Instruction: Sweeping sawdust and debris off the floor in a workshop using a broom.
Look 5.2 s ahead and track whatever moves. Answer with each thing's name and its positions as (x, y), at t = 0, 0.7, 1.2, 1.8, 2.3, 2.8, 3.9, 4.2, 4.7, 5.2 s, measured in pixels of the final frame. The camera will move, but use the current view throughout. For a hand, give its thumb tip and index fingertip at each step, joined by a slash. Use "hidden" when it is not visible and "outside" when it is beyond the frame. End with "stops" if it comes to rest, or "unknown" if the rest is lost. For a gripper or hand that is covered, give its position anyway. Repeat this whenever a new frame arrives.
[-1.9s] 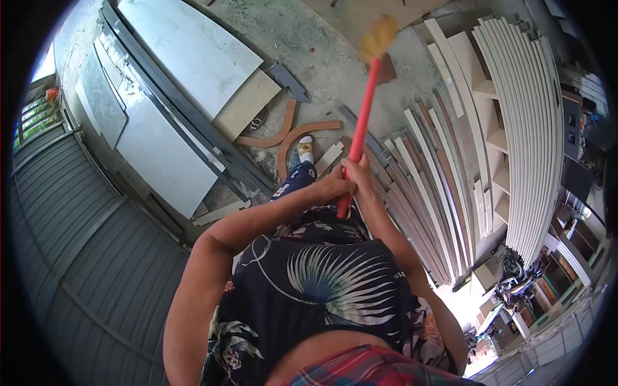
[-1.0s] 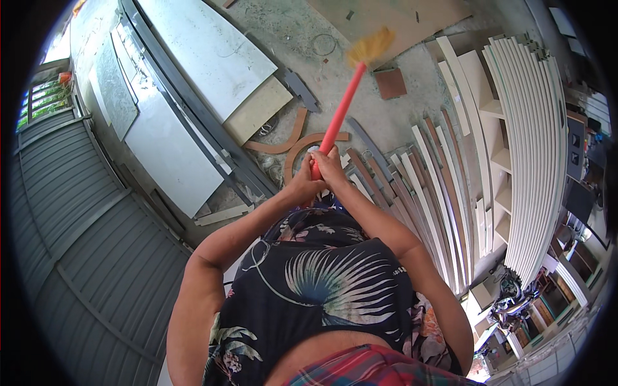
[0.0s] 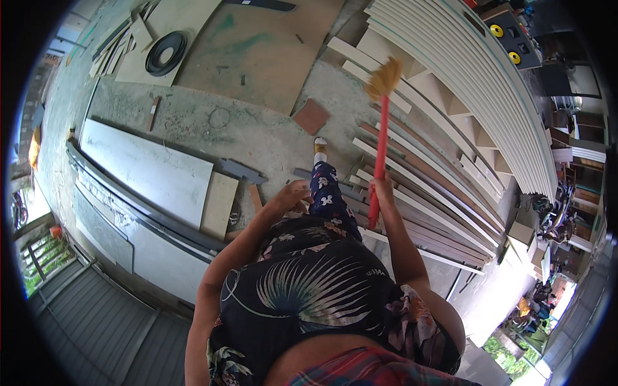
straw broom with red handle: (383, 133) (367, 84) (416, 93) (352, 82) (333, 117) (350, 74) (231, 84) (246, 34) (295, 22) outside
left hand: (309, 191)/(306, 184) (345, 121)/(340, 120) (342, 122)/(337, 124) (317, 124)/(316, 127) (291, 127)/(293, 129) (275, 127)/(276, 128) (237, 137)/(239, 136) (230, 118)/(233, 121) (232, 71)/(234, 75) (233, 48)/(234, 55)
right hand: (372, 180)/(376, 176) (385, 118)/(382, 111) (418, 129)/(418, 122) (393, 135)/(385, 129) (343, 150)/(344, 148) (354, 115)/(359, 106) (249, 101)/(250, 100) (275, 63)/(273, 58) (294, 42)/(295, 43) (284, 12)/(283, 12)

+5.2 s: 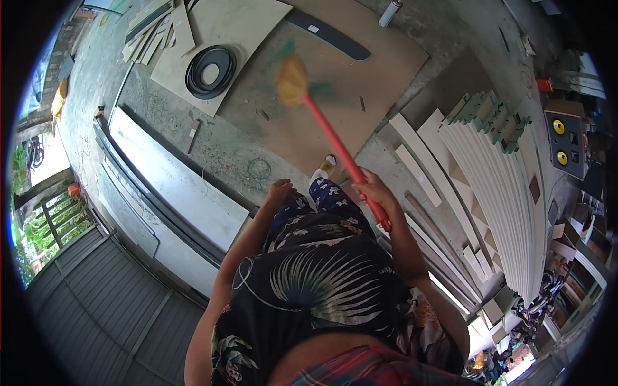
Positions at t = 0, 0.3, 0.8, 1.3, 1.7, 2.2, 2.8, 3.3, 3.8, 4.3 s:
straw broom with red handle: (328, 132) (410, 146) (400, 154) (444, 112) (436, 96) (434, 137) (380, 175) (386, 177) (377, 213) (368, 228)
left hand: (290, 184)/(290, 182) (293, 183)/(295, 180) (285, 178)/(285, 176) (290, 181)/(290, 177) (291, 188)/(288, 184) (294, 186)/(291, 181) (292, 201)/(293, 197) (312, 218)/(314, 215) (344, 256)/(343, 254) (338, 254)/(338, 249)
right hand: (354, 186)/(353, 170) (400, 198)/(405, 187) (397, 210)/(400, 198) (431, 150)/(435, 145) (427, 117)/(429, 116) (428, 180)/(430, 173) (376, 215)/(379, 208) (376, 206)/(380, 200) (366, 256)/(370, 249) (368, 275)/(372, 262)

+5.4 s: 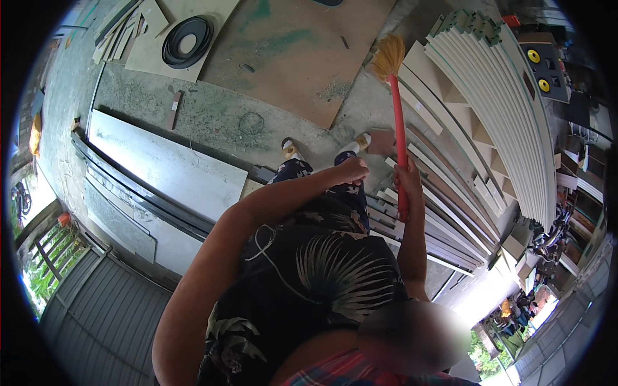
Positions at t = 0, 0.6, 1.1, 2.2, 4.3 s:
straw broom with red handle: (399, 119) (379, 159) (394, 145) (362, 163) (370, 62)
left hand: (366, 172)/(364, 176) (368, 180)/(365, 185) (389, 186)/(387, 190) (366, 168)/(364, 164) (315, 95)/(316, 98)
right hand: (397, 166)/(399, 158) (395, 201)/(394, 192) (402, 179)/(403, 171) (398, 195)/(391, 187) (362, 89)/(362, 89)

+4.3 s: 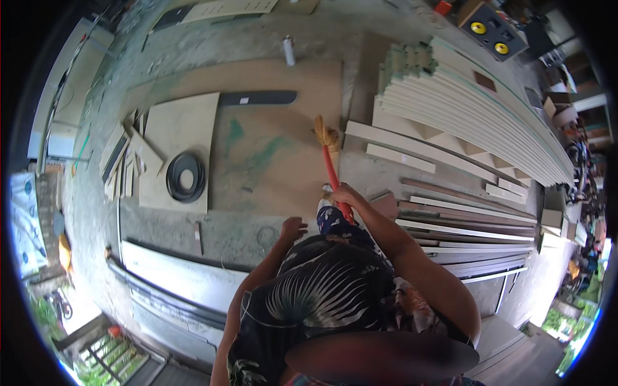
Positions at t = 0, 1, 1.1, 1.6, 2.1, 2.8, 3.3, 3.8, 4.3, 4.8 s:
straw broom with red handle: (331, 169) (281, 162) (266, 171) (257, 105) (232, 172) (341, 73) (236, 110) (239, 114) (177, 189) (272, 220)
left hand: (299, 219)/(301, 220) (298, 203)/(299, 200) (292, 201)/(294, 202) (279, 207)/(277, 207) (257, 191)/(260, 192) (260, 175)/(262, 174) (262, 150)/(265, 151) (256, 170)/(257, 170) (245, 202)/(247, 200) (283, 218)/(285, 216)
right hand: (333, 197)/(334, 195) (300, 178)/(301, 173) (290, 187)/(290, 183) (276, 130)/(276, 124) (262, 182)/(261, 180) (340, 98)/(342, 96) (262, 109)/(262, 111) (255, 120)/(255, 118) (214, 155)/(208, 155) (256, 183)/(258, 182)

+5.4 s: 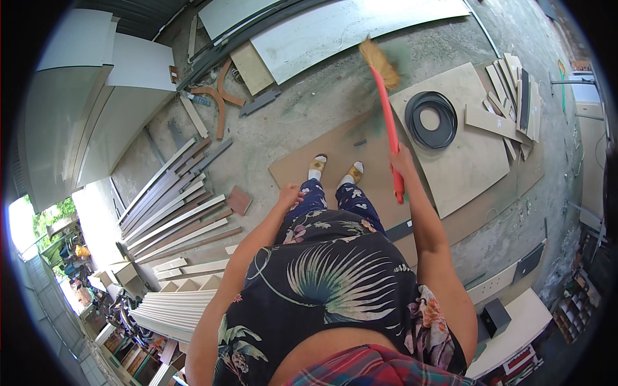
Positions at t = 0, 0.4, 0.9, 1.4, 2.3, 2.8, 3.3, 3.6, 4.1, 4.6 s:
straw broom with red handle: (388, 114) (370, 175) (376, 128) (263, 149) (278, 71) (335, 34) (375, 31) (376, 65) (421, 28) (273, 26)
left hand: (298, 187)/(299, 187) (314, 178)/(314, 178) (304, 176)/(305, 176) (275, 161)/(276, 162) (260, 151)/(263, 154) (271, 151)/(273, 153) (302, 103)/(303, 107) (310, 91)/(310, 92) (307, 86)/(309, 89) (277, 67)/(279, 70)
right hand: (392, 155)/(393, 153) (402, 204)/(401, 202) (392, 185)/(394, 171) (292, 158)/(295, 159) (296, 107)/(298, 104) (354, 46)/(358, 49) (398, 63)/(396, 61) (404, 86)/(403, 86) (420, 57)/(421, 56) (296, 33)/(296, 35)

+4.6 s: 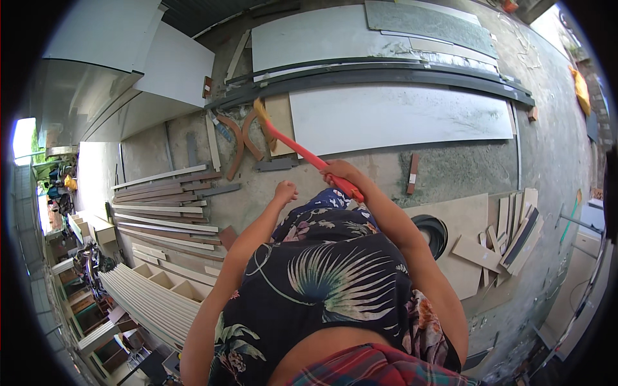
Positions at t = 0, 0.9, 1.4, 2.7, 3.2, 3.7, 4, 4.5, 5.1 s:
straw broom with red handle: (302, 152) (390, 82) (447, 82) (485, 150) (487, 224) (417, 242) (415, 244) (390, 218) (456, 160)
left hand: (294, 186)/(296, 186) (406, 135)/(402, 131) (439, 110)/(436, 109) (486, 201)/(484, 201) (445, 196)/(441, 200) (404, 210)/(401, 203) (396, 209)/(392, 203) (397, 193)/(393, 188) (427, 142)/(424, 142)
right hand: (321, 173)/(321, 173) (389, 114)/(389, 113) (429, 96)/(430, 98) (474, 174)/(473, 174) (466, 202)/(463, 200) (410, 225)/(408, 226) (408, 227)/(405, 226) (381, 196)/(378, 194) (432, 142)/(429, 145)

